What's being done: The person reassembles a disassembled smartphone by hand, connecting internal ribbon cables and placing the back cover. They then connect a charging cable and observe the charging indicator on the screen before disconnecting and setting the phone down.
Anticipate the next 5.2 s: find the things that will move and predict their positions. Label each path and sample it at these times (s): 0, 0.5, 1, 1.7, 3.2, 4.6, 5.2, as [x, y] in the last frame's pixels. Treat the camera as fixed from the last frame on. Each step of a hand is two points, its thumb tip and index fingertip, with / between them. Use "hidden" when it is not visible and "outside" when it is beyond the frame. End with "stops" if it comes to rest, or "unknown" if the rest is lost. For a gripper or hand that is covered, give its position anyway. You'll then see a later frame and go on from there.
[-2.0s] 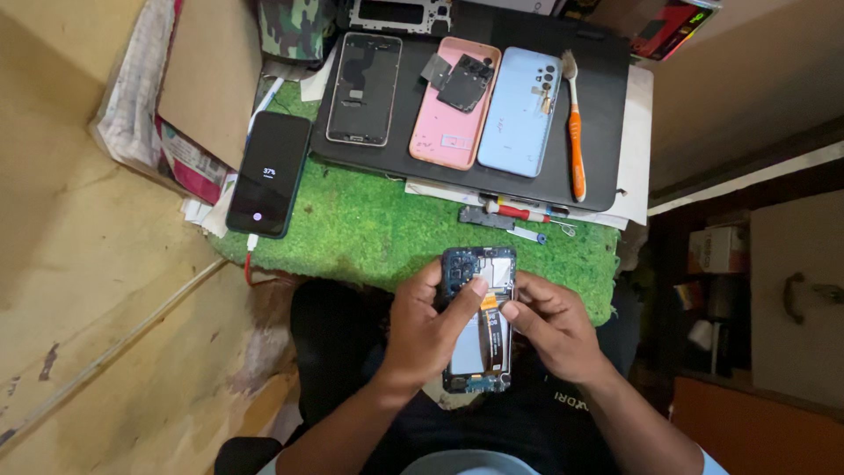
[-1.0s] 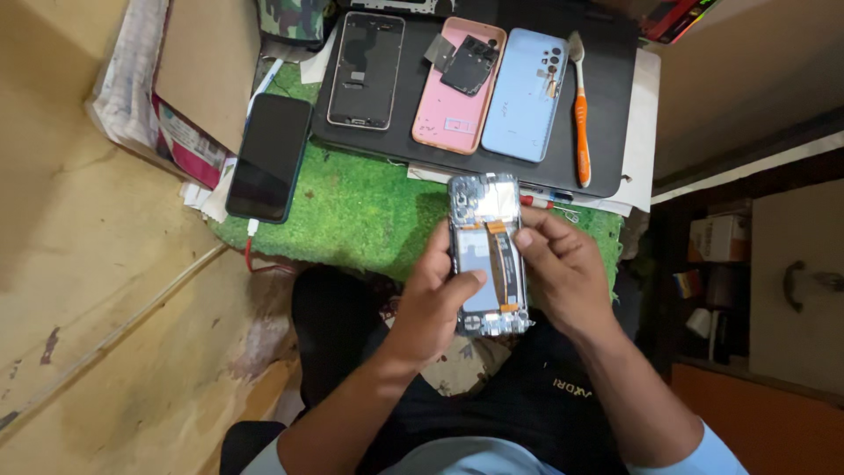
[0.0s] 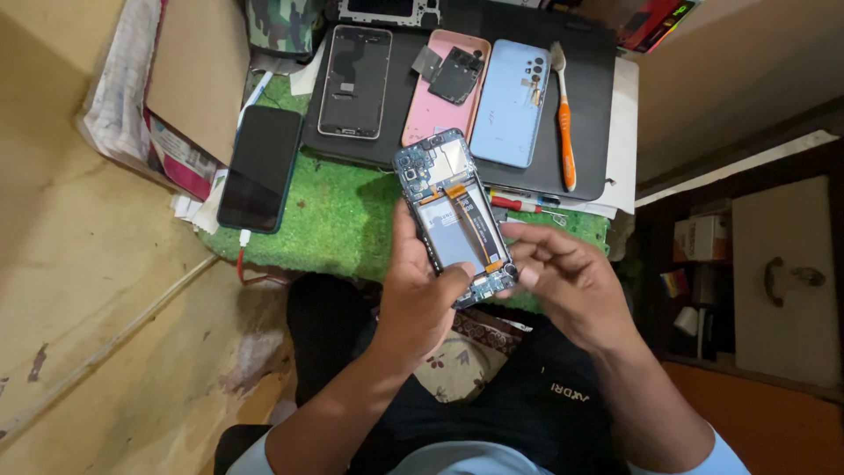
opened smartphone with exposed circuit board: [455, 218] [451, 215] [441, 206] [389, 190] [431, 200] [450, 221] [447, 187]
narrow black speaker cover: hidden hidden hidden [468, 207] [487, 246] [473, 269] [476, 255]
left hand: [467, 271]/[434, 185] [480, 284]/[430, 187] [466, 275]/[422, 182] [422, 238]/[376, 166] [455, 252]/[400, 181] [460, 270]/[439, 182] [462, 256]/[416, 163]
right hand: [520, 273]/[500, 227] [521, 283]/[515, 239] [522, 277]/[521, 225] [481, 222]/[480, 199] [487, 278]/[475, 260] [503, 262]/[500, 251] [513, 247]/[499, 226]

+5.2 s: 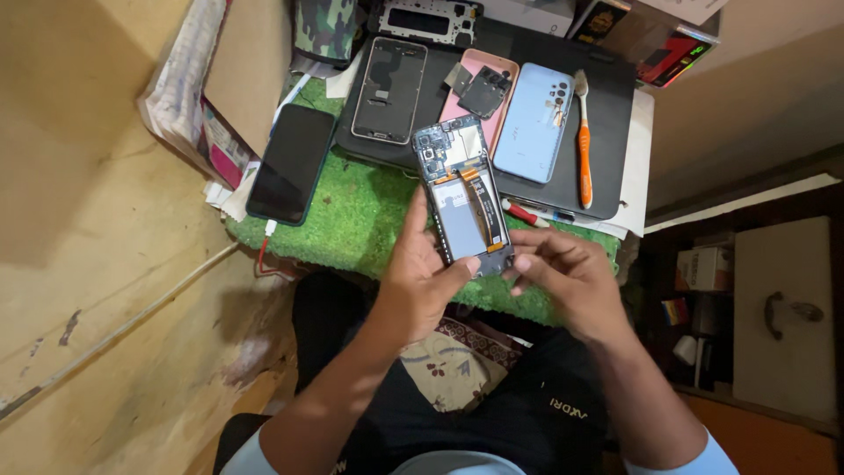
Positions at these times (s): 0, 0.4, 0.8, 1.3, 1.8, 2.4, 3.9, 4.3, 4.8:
opened smartphone with exposed circuit board: [463, 198] [479, 195] [478, 204] [468, 211] [451, 225] [434, 236] [469, 266] [465, 264] [479, 270]
narrow black speaker cover: [487, 265] [492, 262] [488, 267] [478, 273] [454, 283] [434, 295] [459, 327] [461, 327] hidden
black motherboard cover with camera holes and flap: [483, 91] [483, 91] [483, 91] [483, 91] [483, 91] [485, 91] [561, 208] [526, 237] [529, 226]
left hand: [474, 264]/[436, 172] [481, 267]/[455, 185] [471, 265]/[452, 195] [472, 267]/[460, 209] [452, 244]/[442, 214] [433, 250]/[429, 209] [478, 273]/[474, 241] [481, 281]/[473, 236] [487, 283]/[473, 256]
right hand: [522, 261]/[510, 240] [520, 250]/[517, 242] [509, 263]/[501, 252] [497, 268]/[491, 265] [475, 280]/[476, 278] [474, 128]/[495, 67] [571, 198]/[573, 168] [536, 225]/[543, 212] [483, 278]/[506, 271]

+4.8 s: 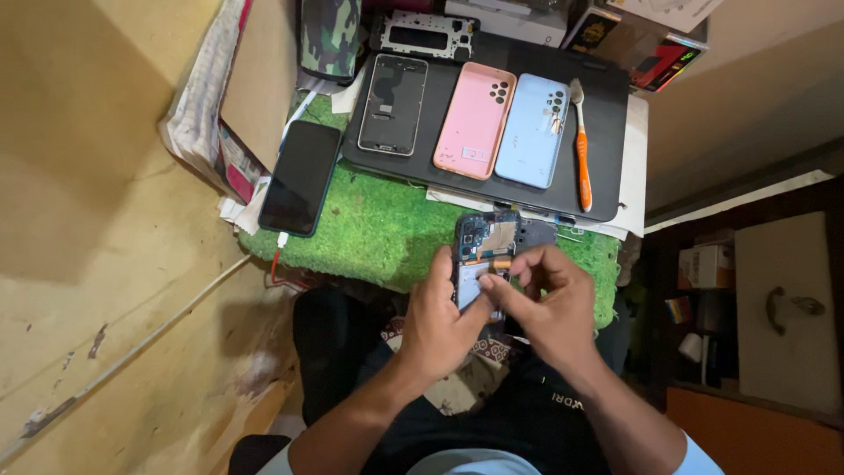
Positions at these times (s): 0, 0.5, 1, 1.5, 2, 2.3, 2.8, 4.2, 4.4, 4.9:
opened smartphone with exposed circuit board: [484, 274] [490, 286] [495, 289] [495, 290] [493, 289] [498, 292] [486, 295] [487, 355] stops
left hand: [493, 287]/[478, 261] [505, 305]/[485, 275] [510, 310]/[487, 281] [507, 311]/[486, 282] [507, 309]/[486, 281] [511, 314]/[486, 282] [500, 311]/[492, 269] [480, 362]/[522, 325] [477, 360]/[518, 324] [478, 358]/[517, 339]
right hand: [488, 283]/[511, 275] [519, 275]/[519, 252] [518, 278]/[519, 260] [516, 277]/[516, 264] [515, 278]/[514, 263] [517, 278]/[515, 258] [521, 296]/[507, 238] [532, 357]/[526, 337] [537, 358]/[526, 339] [527, 359]/[527, 339]

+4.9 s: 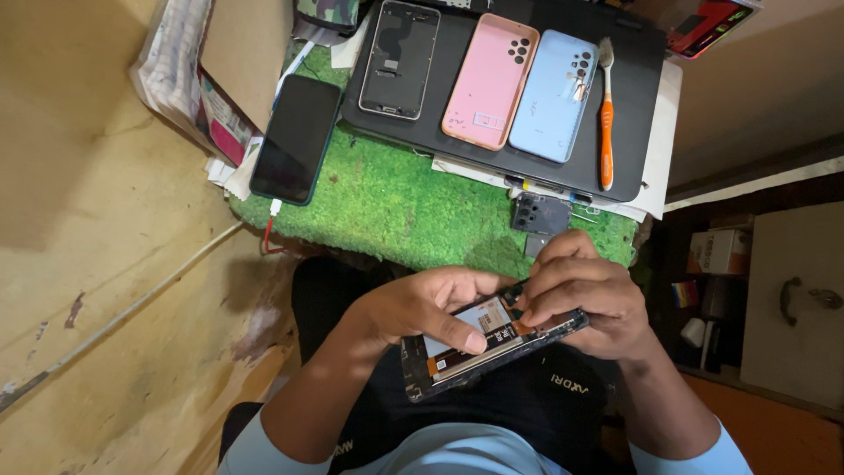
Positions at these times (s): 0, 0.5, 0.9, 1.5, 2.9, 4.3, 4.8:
opened smartphone with exposed circuit board: [491, 336] [491, 338] [493, 338] [493, 337] [511, 282] stops
left hand: [478, 339]/[519, 318] [476, 339]/[520, 319] [480, 340]/[521, 322] [482, 338]/[523, 315] [517, 305]/[496, 229] [511, 301]/[502, 271] [513, 302]/[504, 272]
right hand: [529, 340]/[530, 321] [534, 343]/[531, 325] [540, 336]/[536, 325] [540, 340]/[537, 321] [534, 257]/[524, 237] [515, 281]/[545, 264] [517, 281]/[547, 269]

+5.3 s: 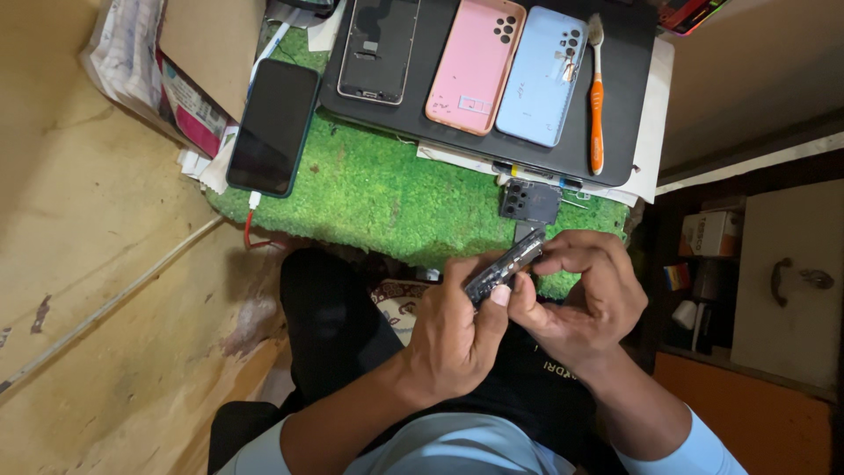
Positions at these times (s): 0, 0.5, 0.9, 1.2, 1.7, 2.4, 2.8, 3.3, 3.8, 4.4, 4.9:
opened smartphone with exposed circuit board: [504, 269] [510, 269] [510, 279] [513, 295] [517, 307] [528, 307] [530, 314] [522, 300] [531, 315] [530, 314] [527, 306]
left hand: [504, 289]/[496, 259] [513, 291]/[498, 259] [506, 295]/[490, 267] [514, 307]/[496, 280] [512, 316]/[490, 291] [525, 323]/[516, 299] [528, 321]/[502, 296] [521, 314]/[497, 289] [523, 327]/[514, 299] [525, 331]/[508, 297] [527, 324]/[506, 293]
right hand: [514, 266]/[547, 262] [518, 268]/[545, 253] [530, 280]/[545, 250] [534, 298]/[548, 271] [539, 306]/[550, 280] [546, 302]/[559, 277] [543, 312]/[552, 286] [534, 302]/[539, 279] [537, 313]/[540, 291] [534, 314]/[539, 293] [535, 309]/[541, 286]

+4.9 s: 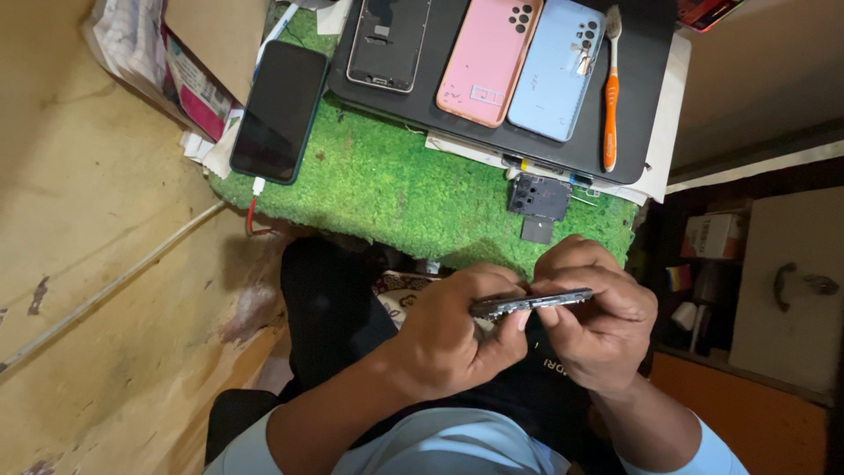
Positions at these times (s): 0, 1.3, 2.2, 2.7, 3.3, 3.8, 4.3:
opened smartphone with exposed circuit board: [530, 302] [485, 365] [507, 317] [508, 313] [507, 316] [507, 324] [507, 324]
narrow black speaker cover: hidden [403, 406] [400, 323] [402, 315] [402, 318] stops
left hand: [530, 321]/[511, 288] [515, 332]/[558, 281] [470, 361]/[488, 320] [470, 350]/[486, 314] [472, 345]/[485, 322] stops
right hand: [538, 306]/[545, 283] [543, 358]/[533, 330] [553, 345]/[562, 317] [550, 338]/[561, 317] [570, 356]/[562, 317] [562, 371]/[562, 334] [545, 339]/[557, 319]

